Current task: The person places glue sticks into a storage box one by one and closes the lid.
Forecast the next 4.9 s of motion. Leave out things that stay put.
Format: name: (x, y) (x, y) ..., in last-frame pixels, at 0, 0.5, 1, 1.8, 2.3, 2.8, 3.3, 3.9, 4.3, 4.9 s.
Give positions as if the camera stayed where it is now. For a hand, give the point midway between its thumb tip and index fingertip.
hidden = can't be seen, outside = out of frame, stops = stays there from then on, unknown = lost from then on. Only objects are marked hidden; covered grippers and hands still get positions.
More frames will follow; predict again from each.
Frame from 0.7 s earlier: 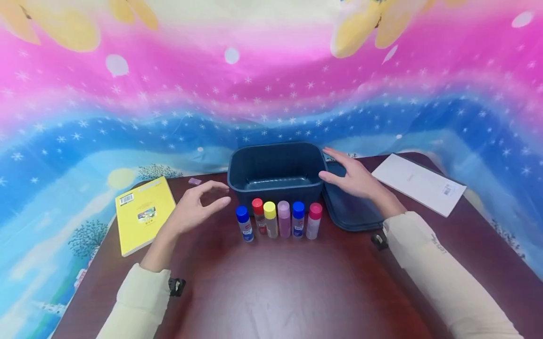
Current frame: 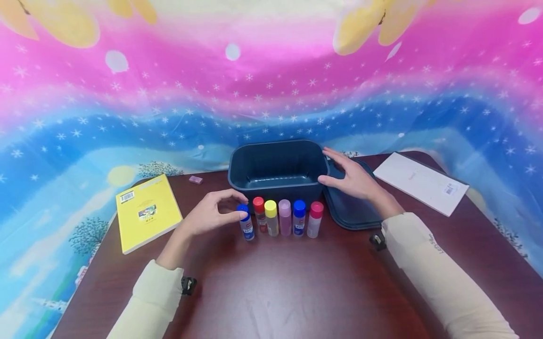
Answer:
glue stick with blue cap: (245, 222) (245, 222) (238, 209) (219, 190) (221, 179) (227, 165) (244, 157) (254, 164) (257, 165) (263, 165)
left hand: (248, 208) (248, 211) (232, 197) (201, 178) (196, 169) (208, 160) (230, 148) (249, 147) (256, 146) (266, 149)

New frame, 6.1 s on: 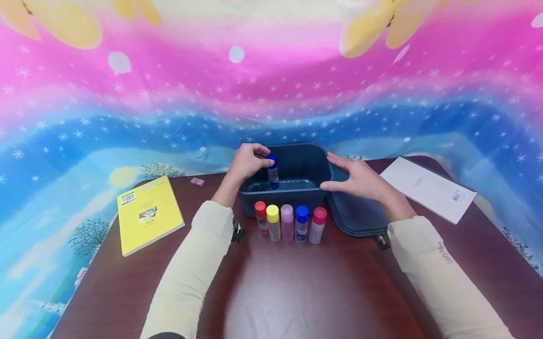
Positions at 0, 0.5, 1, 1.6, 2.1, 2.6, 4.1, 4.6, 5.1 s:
glue stick with red cap and red label: (261, 219) (261, 219) (261, 219) (261, 219) (261, 219) (261, 219) (251, 218) (248, 199) (245, 186)
left hand: (275, 157) (271, 155) (263, 154) (257, 169) (255, 193) (259, 207) (253, 206) (243, 185) (232, 171)

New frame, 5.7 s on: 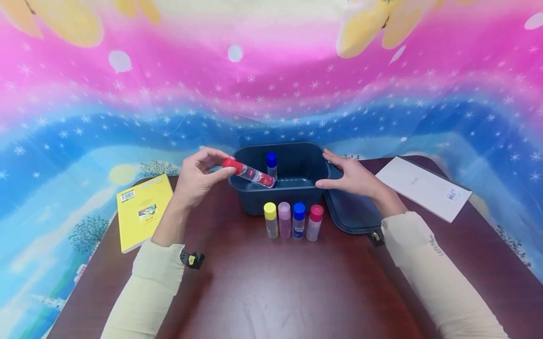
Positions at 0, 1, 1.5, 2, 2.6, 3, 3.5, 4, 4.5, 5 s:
glue stick with red cap and red label: (249, 172) (255, 171) (263, 174) stops
left hand: (233, 161) (257, 158) (267, 163) (271, 165) (271, 166) (268, 161) (269, 175) (271, 203) (274, 208) (271, 213)

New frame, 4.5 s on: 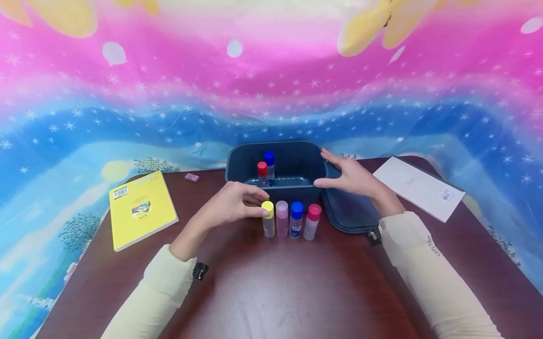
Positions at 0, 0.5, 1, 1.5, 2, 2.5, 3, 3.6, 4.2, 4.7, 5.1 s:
glue stick with yellow cap: (268, 219) (265, 219) (249, 205) (244, 183) (243, 169) (247, 171) (252, 175) (255, 179) stops
left hand: (272, 207) (268, 213) (245, 196) (228, 173) (223, 159) (240, 158) (253, 165) (260, 172) (261, 174) (260, 174) (255, 171)

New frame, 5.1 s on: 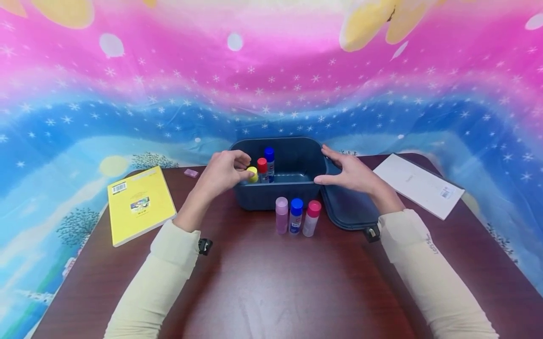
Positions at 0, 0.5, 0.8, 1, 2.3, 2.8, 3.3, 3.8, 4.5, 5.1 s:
clear glue stick with crimson cap: (312, 218) (312, 218) (312, 218) (312, 218) (312, 219) (320, 204) (331, 177) (321, 163) (303, 162) (295, 160)
left hand: (255, 168) (242, 154) (235, 154) stops

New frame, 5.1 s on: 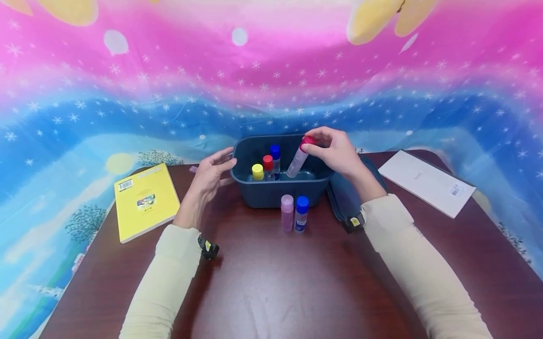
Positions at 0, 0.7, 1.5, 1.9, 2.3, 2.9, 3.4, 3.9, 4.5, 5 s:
clear glue stick with crimson cap: (300, 157) (294, 159) (292, 162) stops
right hand: (306, 141) (296, 143) (291, 149) (290, 152) (290, 150) (299, 141) (302, 149) (303, 168) (301, 196) (300, 206)

